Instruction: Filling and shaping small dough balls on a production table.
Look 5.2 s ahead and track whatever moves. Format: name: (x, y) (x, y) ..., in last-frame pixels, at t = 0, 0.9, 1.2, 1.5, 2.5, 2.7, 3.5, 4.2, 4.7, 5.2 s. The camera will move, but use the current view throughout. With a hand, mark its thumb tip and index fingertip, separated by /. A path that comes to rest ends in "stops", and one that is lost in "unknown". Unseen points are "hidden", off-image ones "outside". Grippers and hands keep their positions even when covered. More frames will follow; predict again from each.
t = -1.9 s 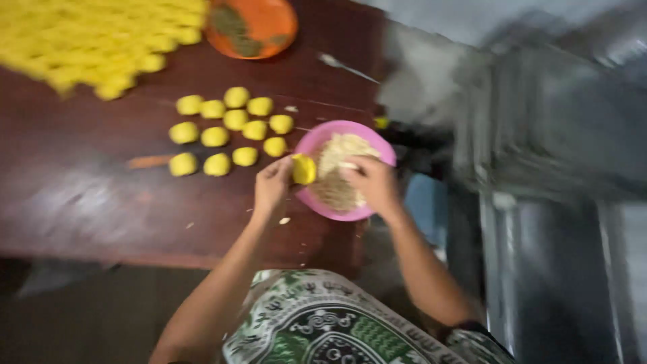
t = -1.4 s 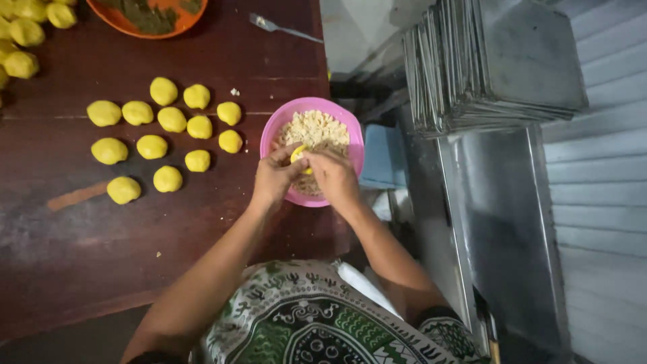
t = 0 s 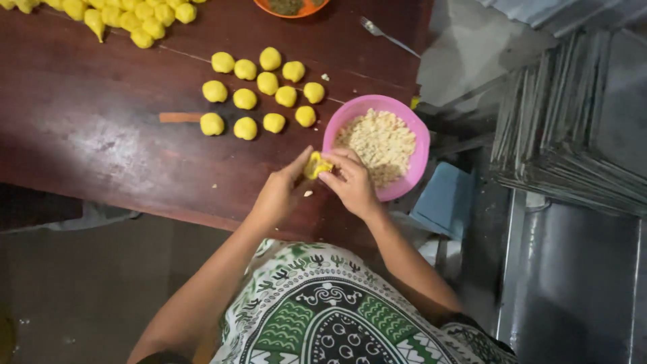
yellow dough ball: (317, 166) (281, 178) (276, 181) (281, 193) (196, 100) stops
yellow dough ball: hidden hidden hidden hidden (144, 45) (239, 128) hidden hidden (272, 158) (340, 142)
yellow dough ball: hidden hidden hidden hidden hidden (262, 143) (293, 165) stops
left hand: (310, 183)/(309, 147) (271, 185)/(275, 179) (264, 182)/(259, 163) (270, 207)/(277, 195) (145, 50)/(140, 36) (242, 149)/(241, 140) (243, 124)/(222, 96) (278, 128)/(271, 104) (271, 157)/(265, 150) (339, 134)/(342, 128)
right hand: (323, 174)/(323, 156) (283, 183)/(284, 181) (306, 198)/(303, 186) (314, 200)/(310, 193) (318, 195)/(313, 189) (311, 191)/(306, 186) (333, 196)/(328, 190) (384, 142)/(388, 127) (369, 131)/(373, 130) (385, 134)/(383, 122)

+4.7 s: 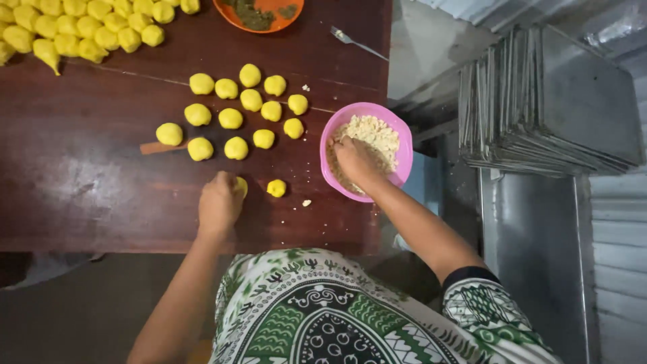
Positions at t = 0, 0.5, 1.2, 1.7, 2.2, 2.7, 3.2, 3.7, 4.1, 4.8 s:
yellow dough ball: (240, 187) (303, 164) (342, 153) (350, 164) (316, 165) (209, 208) (209, 208) (208, 208) (223, 211) (173, 101)
left hand: (239, 186)/(232, 180) (303, 156)/(306, 149) (349, 151)/(349, 136) (357, 161)/(363, 152) (314, 174)/(315, 150) (197, 213)/(192, 196) (204, 218)/(197, 207) (198, 209)/(185, 198) (212, 219)/(215, 206) (192, 139)/(192, 138)
right hand: (335, 148)/(338, 146) (349, 151)/(345, 139) (371, 154)/(372, 140) (360, 164)/(362, 159) (322, 180)/(318, 157) (211, 215)/(200, 190) (207, 213)/(206, 207) (214, 210)/(207, 202) (261, 211)/(254, 200) (289, 217)/(285, 207)

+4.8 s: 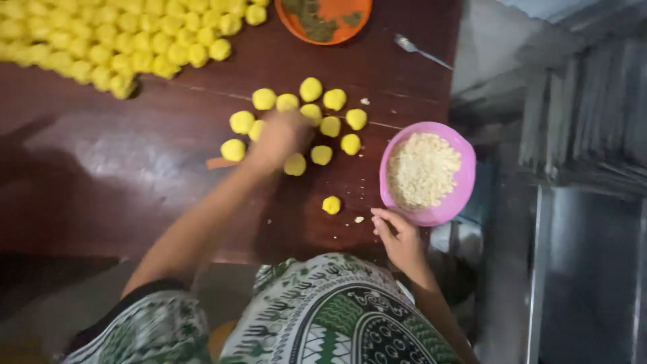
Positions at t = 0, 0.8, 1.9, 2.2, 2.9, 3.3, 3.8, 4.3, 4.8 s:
yellow dough ball: (332, 205) hidden (305, 194) (304, 195) (318, 197) (330, 199) (402, 158) (408, 165) (405, 172)
left hand: (303, 133)/(302, 132) (330, 181)/(320, 159) (325, 154)/(315, 133) (324, 153)/(316, 132) (334, 195)/(321, 184) (342, 194)/(336, 191) (411, 148)/(415, 152) (427, 163)/(425, 153) (427, 175)/(423, 161)
right hand: (377, 219)/(374, 209) (401, 211)/(396, 201) (434, 235)/(429, 225) (434, 236)/(430, 226) (418, 162)/(420, 153) (432, 161)/(428, 161) (446, 160)/(447, 146) (450, 172)/(450, 165) (442, 171)/(446, 152)

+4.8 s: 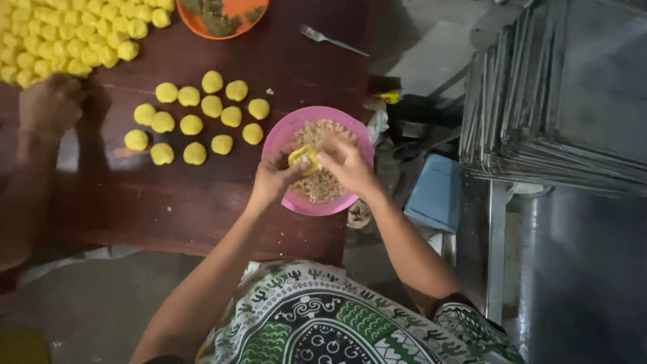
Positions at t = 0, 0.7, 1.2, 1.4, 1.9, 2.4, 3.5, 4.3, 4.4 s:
yellow dough ball: (304, 159) (276, 161) (192, 198) (196, 200) (202, 203) (199, 203) (239, 224) outside outside
yellow dough ball: (162, 154) (162, 154) (162, 154) (162, 154) (162, 154) (162, 154) (180, 176) outside outside
left hand: (303, 163)/(301, 147) (273, 168)/(279, 148) (194, 208)/(189, 191) (188, 202)/(188, 187) (200, 208)/(199, 203) (192, 209)/(191, 203) (165, 200)/(154, 186) outside outside
right hand: (319, 157)/(323, 134) (280, 166)/(281, 151) (207, 203)/(201, 189) (205, 208)/(200, 185) (208, 205)/(204, 198) (206, 207)/(207, 205) (239, 234)/(239, 217) outside outside

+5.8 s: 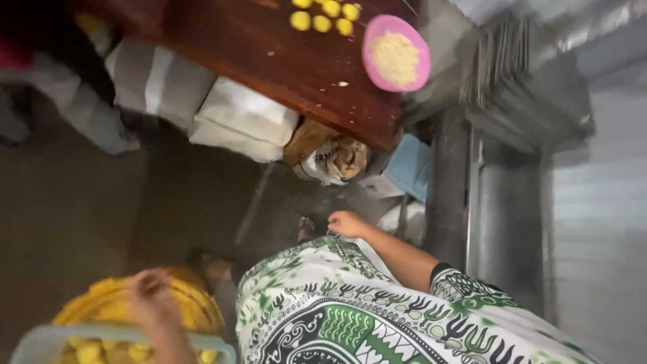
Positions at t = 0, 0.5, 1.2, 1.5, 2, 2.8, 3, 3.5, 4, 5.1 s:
yellow dough ball: (221, 22) (221, 22) (221, 22) (221, 22) (235, 54) (271, 76) (212, 110) outside hidden hidden
yellow dough ball: (300, 20) (300, 20) (300, 20) (300, 20) (300, 20) (305, 85) (283, 58) (154, 266) hidden hidden
yellow dough ball: (321, 23) (321, 23) (321, 23) (321, 23) (321, 23) (254, 131) (234, 162) (178, 251) hidden hidden
left hand: (136, 282)/(145, 277) (343, 219)/(345, 224) (389, 208)/(383, 197) (279, 97)/(272, 88) (241, 21)/(229, 11) (267, 56)/(255, 47) (204, 102)/(197, 100) outside outside (160, 256)/(130, 256)
right hand: (329, 227)/(330, 221) (390, 240)/(393, 244) (417, 244)/(415, 244) (378, 158)/(374, 150) (315, 61)/(328, 61) (306, 80)/(313, 81) (286, 62)/(295, 65) (153, 267)/(139, 270) outside (245, 197)/(240, 195)

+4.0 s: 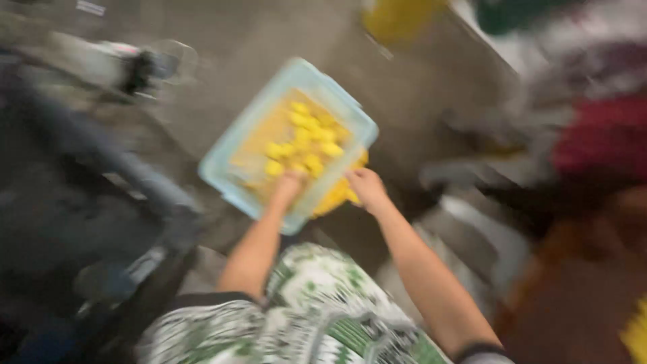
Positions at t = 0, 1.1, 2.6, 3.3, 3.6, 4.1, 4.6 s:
yellow dough ball: outside outside outside (343, 162) hidden hidden hidden
yellow dough ball: outside outside outside (340, 180) hidden hidden hidden
yellow dough ball: outside outside outside (473, 271) (410, 245) (328, 182) hidden
yellow dough ball: outside outside hidden (468, 293) (414, 268) (373, 262) hidden
left hand: (302, 179)/(300, 182) (475, 268)/(486, 250) outside (345, 160)/(344, 160) (357, 187)/(346, 169) (327, 181)/(332, 174) (325, 170)/(317, 154)
right hand: (347, 175)/(345, 178) (483, 339)/(478, 329) outside (487, 276)/(480, 271) (423, 244)/(418, 240) (380, 247)/(372, 251) (384, 245)/(384, 238)

